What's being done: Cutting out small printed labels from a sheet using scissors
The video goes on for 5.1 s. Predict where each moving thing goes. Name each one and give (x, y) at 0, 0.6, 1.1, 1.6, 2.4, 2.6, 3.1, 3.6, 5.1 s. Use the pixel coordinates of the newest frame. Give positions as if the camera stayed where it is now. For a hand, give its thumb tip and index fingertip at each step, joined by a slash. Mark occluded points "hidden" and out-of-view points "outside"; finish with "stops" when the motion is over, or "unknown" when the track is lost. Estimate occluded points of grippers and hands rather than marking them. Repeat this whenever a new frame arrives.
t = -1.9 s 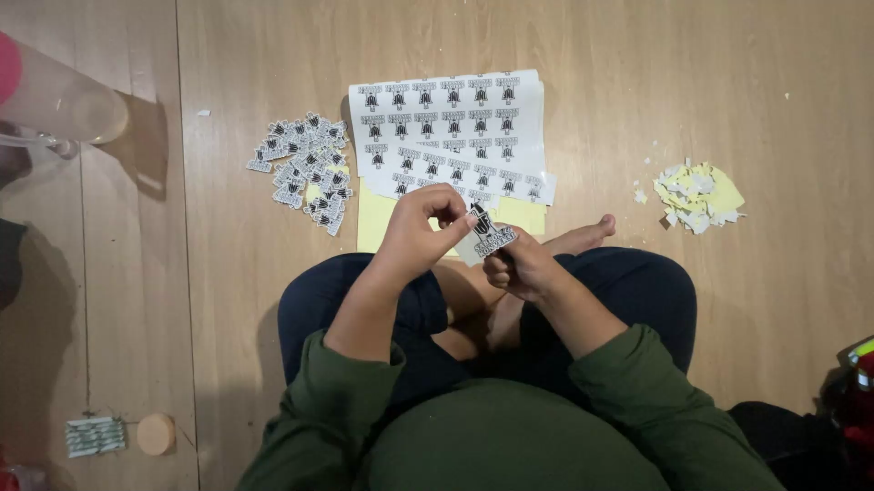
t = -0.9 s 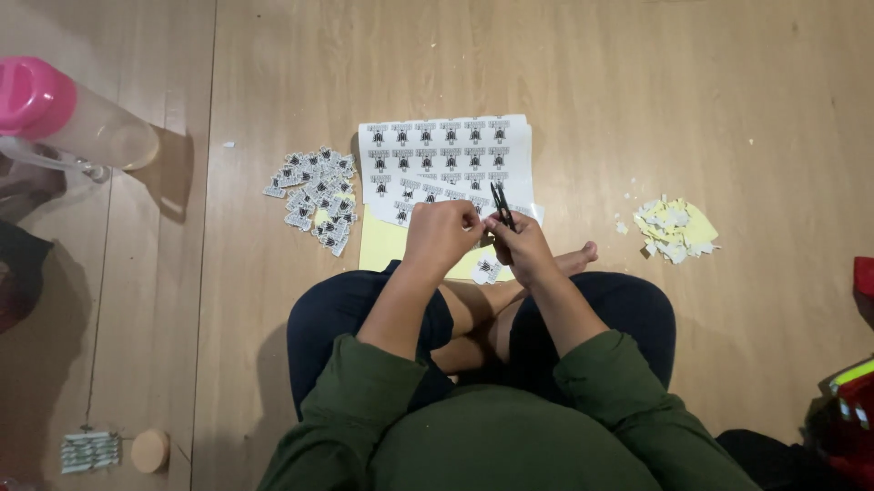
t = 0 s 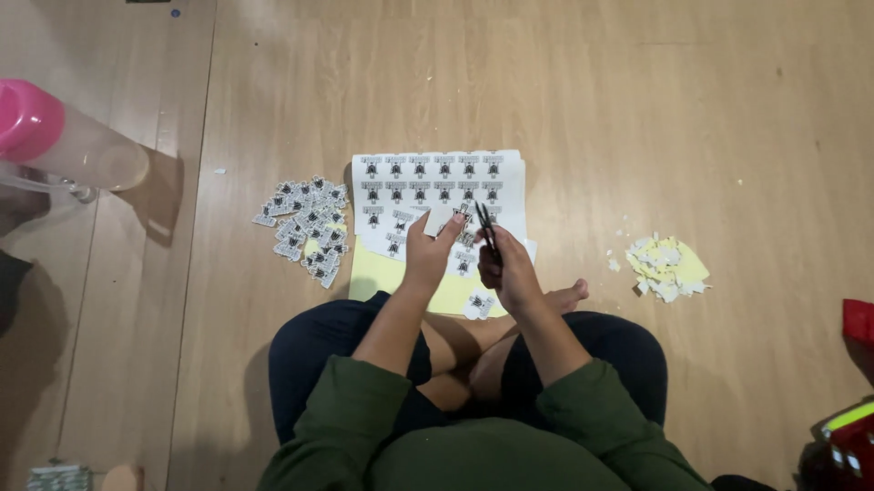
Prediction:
black thread snips: (489, 233) (490, 235) (493, 236) (494, 237) (495, 241) (494, 241) (492, 240) (492, 239) (504, 224)
partly trimmed printed label: (456, 220) (464, 228) (473, 231) (474, 237) (480, 239) (479, 241) (477, 240) (470, 238) (459, 201)
left hand: (462, 217)/(458, 231) (470, 211)/(470, 234) (474, 214)/(471, 242) (473, 219)/(474, 246) (492, 228)/(484, 256) (490, 228)/(480, 257) (487, 227)/(480, 257) (476, 229)/(474, 246) (459, 214)/(458, 223)
right hand: (500, 227)/(479, 238) (499, 246)/(483, 256) (502, 246)/(482, 250) (506, 249)/(484, 248) (504, 251)/(481, 246) (506, 252)/(480, 248) (505, 250)/(480, 244) (501, 247)/(482, 251) (502, 224)/(487, 241)

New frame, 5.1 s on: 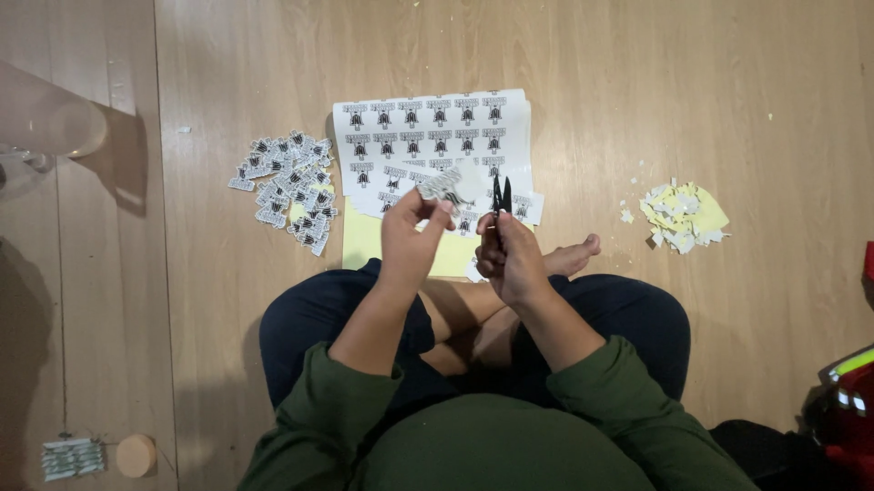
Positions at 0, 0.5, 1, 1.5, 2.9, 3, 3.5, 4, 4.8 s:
black thread snips: (501, 209) (466, 228) (472, 232) (475, 239) stops
partly trimmed printed label: (449, 188) (443, 187) (445, 190) (447, 197) (448, 204) (448, 204) (453, 206) stops
left hand: (450, 204)/(449, 214) (455, 198)/(450, 212) (453, 206)/(450, 216) (450, 219)/(447, 232) (454, 221)/(455, 231) (454, 222)/(455, 232) (453, 229)/(458, 243) (463, 225)/(469, 235) (458, 229)/(463, 236)
right hand: (500, 209)/(482, 228) (480, 237)/(467, 259) (483, 235)/(466, 261) (485, 237)/(468, 266) (491, 239)/(468, 262) stops

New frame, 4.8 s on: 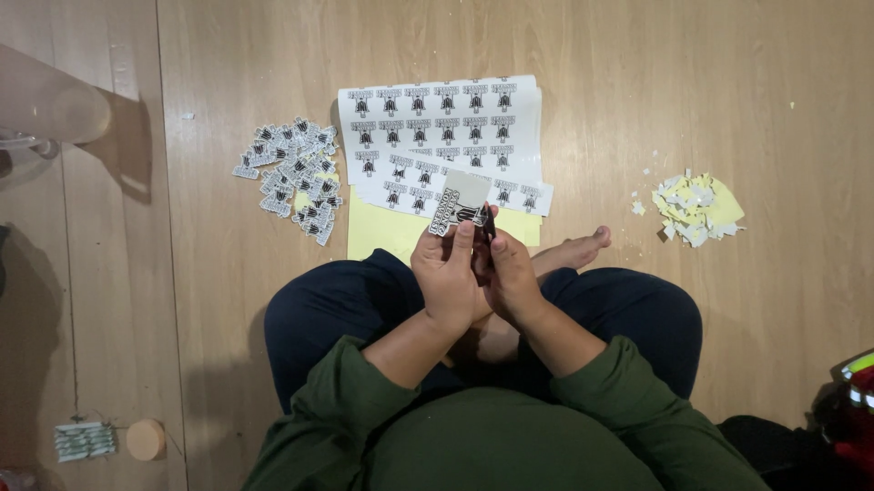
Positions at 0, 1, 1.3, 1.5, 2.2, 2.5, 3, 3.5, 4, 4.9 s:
black thread snips: (488, 230) (491, 226) (494, 220) (502, 214) (537, 170) (537, 169) (528, 176) (530, 173) (526, 180) (498, 214)
partly trimmed printed label: (462, 206) (466, 201) (465, 189) (458, 175) (494, 174) (494, 176) (479, 184) (493, 199) (494, 198) (476, 184)
left hand: (465, 224)/(470, 231) (472, 213)/(471, 232) (470, 202)/(470, 216) (463, 189)/(460, 199) (486, 194)/(481, 183) (477, 199)/(483, 174) (475, 184)/(469, 185) (491, 191)/(484, 210) (486, 190)/(476, 207) (462, 176)/(449, 197)
right hand: (501, 232)/(479, 257) (504, 225)/(484, 250) (502, 215)/(492, 244) (508, 204)/(508, 235) (511, 181)/(522, 191) (510, 180)/(520, 189) (500, 186)/(507, 186) (502, 183)/(512, 175) (496, 190)/(507, 191) (508, 205)/(496, 222)

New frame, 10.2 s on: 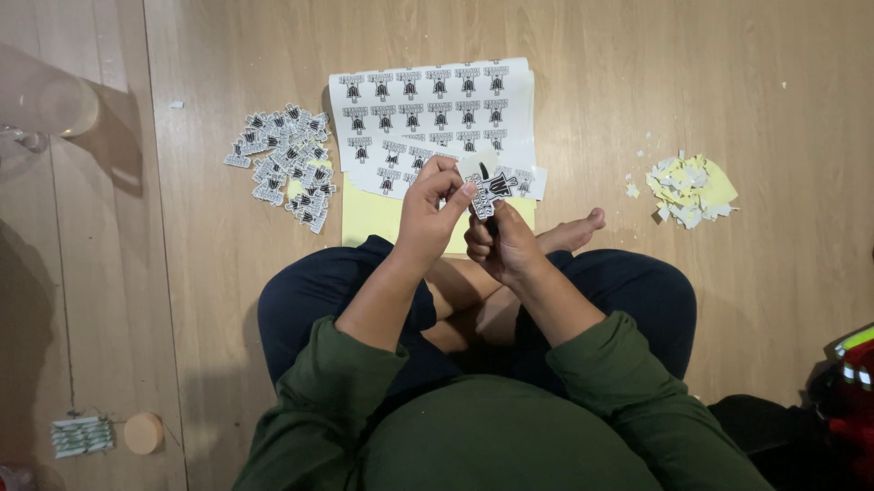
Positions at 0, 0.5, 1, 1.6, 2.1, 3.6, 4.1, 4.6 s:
partly trimmed printed label: (485, 184) (485, 183) (485, 183) (484, 182) (487, 182) (472, 173) (462, 175) (456, 177)
left hand: (472, 182)/(462, 207) (474, 181)/(461, 206) (474, 182)/(462, 206) (473, 179)/(463, 204) (476, 182)/(464, 208) (481, 187)/(462, 175) (456, 172)/(450, 188) (450, 176)/(444, 191)

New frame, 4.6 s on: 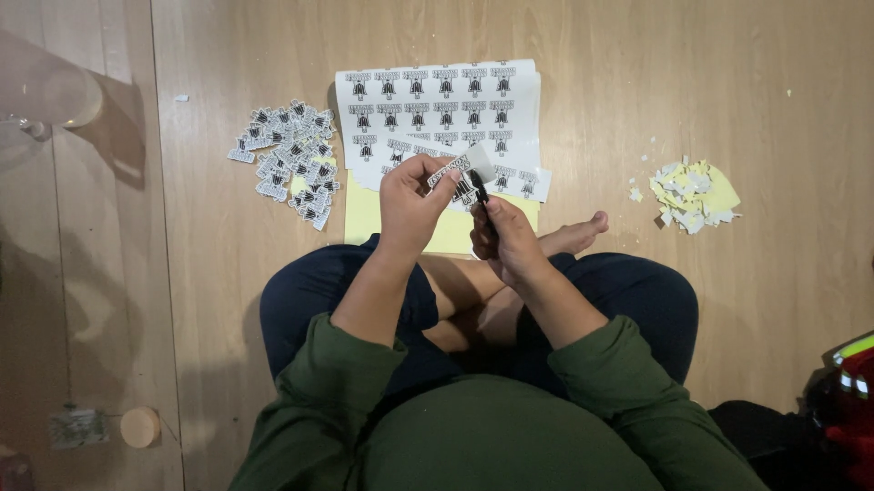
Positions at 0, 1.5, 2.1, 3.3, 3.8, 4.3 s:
partly trimmed printed label: (462, 176) (463, 180) (464, 180) (491, 188) (491, 187) (478, 187)
left hand: (455, 175)/(449, 190) (454, 178)/(445, 197) (456, 177)/(445, 195) (483, 197)/(466, 216) (485, 198)/(466, 214) (469, 179)/(464, 199)

